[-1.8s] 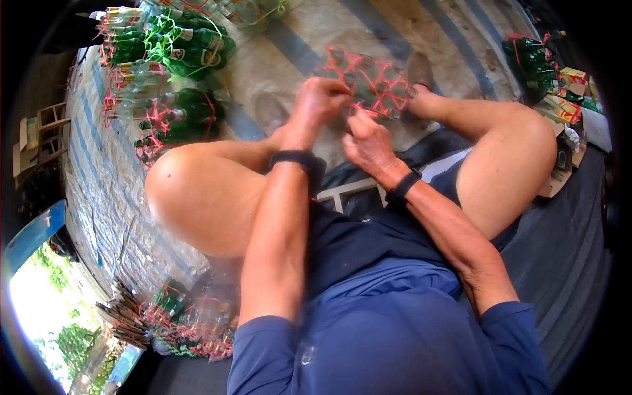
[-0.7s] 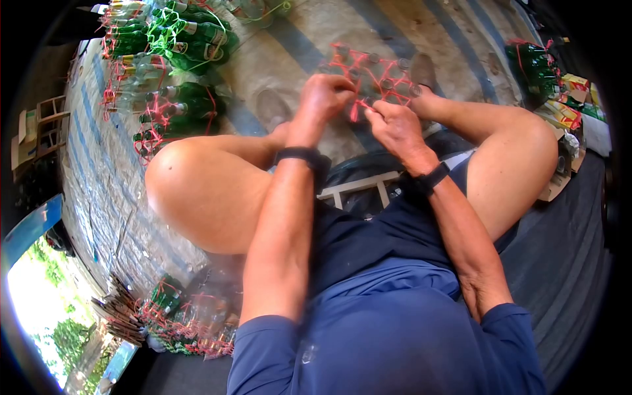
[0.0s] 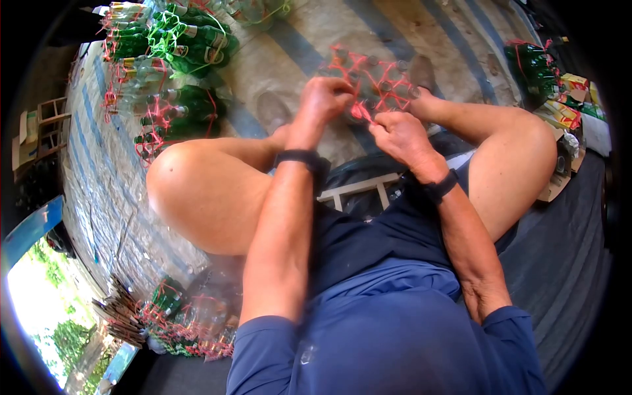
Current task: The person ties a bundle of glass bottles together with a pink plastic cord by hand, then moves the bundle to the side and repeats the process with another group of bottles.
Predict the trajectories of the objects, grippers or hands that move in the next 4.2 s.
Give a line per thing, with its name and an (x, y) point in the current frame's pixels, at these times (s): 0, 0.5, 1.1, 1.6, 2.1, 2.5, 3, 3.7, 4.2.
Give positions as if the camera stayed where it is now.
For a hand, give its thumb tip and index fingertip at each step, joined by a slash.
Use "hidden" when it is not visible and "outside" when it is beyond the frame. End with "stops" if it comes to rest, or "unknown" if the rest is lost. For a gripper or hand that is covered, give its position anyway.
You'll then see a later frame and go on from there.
left hand: (351, 91)/(351, 87) (348, 89)/(349, 85) (341, 98)/(345, 87) (360, 99)/(369, 72) (360, 106)/(377, 72) (363, 107)/(381, 71) (362, 97)/(381, 69) (382, 106)/(389, 75) (379, 102)/(385, 72)
right hand: (374, 122)/(380, 127) (407, 129)/(415, 125) (556, 146)/(561, 127) (518, 143)/(532, 127) stops

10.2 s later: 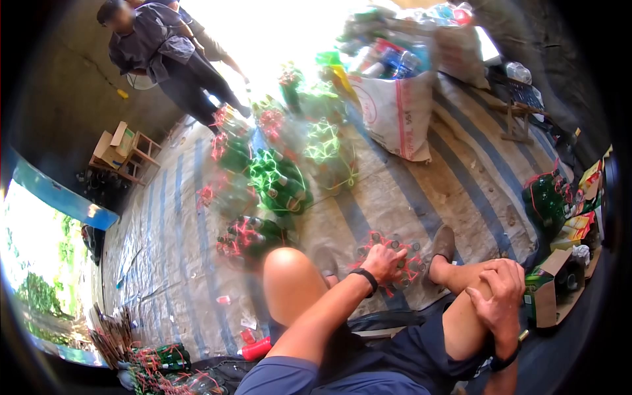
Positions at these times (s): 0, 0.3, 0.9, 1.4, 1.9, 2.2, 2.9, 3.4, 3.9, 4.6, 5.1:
bundle of clear glass bottles tied with pink cord: (390, 260) (390, 260) (389, 261) (388, 261) (379, 261) (366, 261) stops
left hand: (399, 269)/(399, 254) (400, 270)/(400, 253) (401, 267)/(399, 251) (399, 267)/(398, 251) (387, 262)/(384, 247) (375, 259)/(370, 246) (378, 260)/(372, 246) stops

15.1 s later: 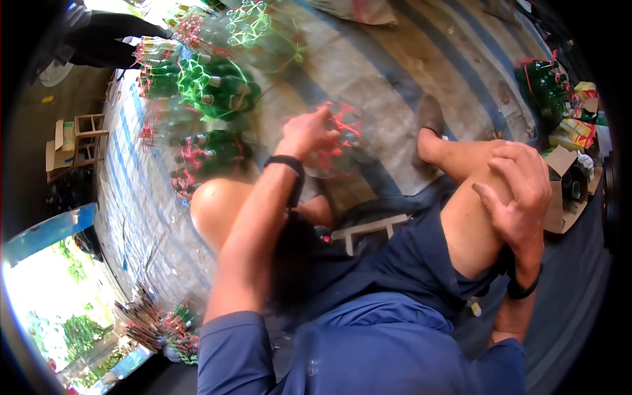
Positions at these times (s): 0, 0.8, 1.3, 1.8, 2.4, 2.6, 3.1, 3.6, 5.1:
bundle of clear glass bottles tied with pink cord: (329, 139) (252, 108) (230, 141) (230, 197) (236, 268) (250, 289) (267, 326) (286, 342) (307, 339)
left hand: (334, 132)/(327, 118) (240, 92)/(233, 85) (209, 114)/(219, 111) (216, 184)/(211, 176) (219, 274)/(215, 267) (229, 297)/(225, 290) (254, 332)/(254, 332) (269, 349)/(277, 350) (289, 348)/(292, 349)
right hand: (486, 182)/(501, 163) (489, 188)/(496, 165) (489, 178)/(491, 160) (494, 167)/(496, 152) (474, 148)/(474, 130) (467, 143)/(469, 123) (458, 150)/(459, 130) (454, 149)/(455, 129) (463, 161)/(464, 140)

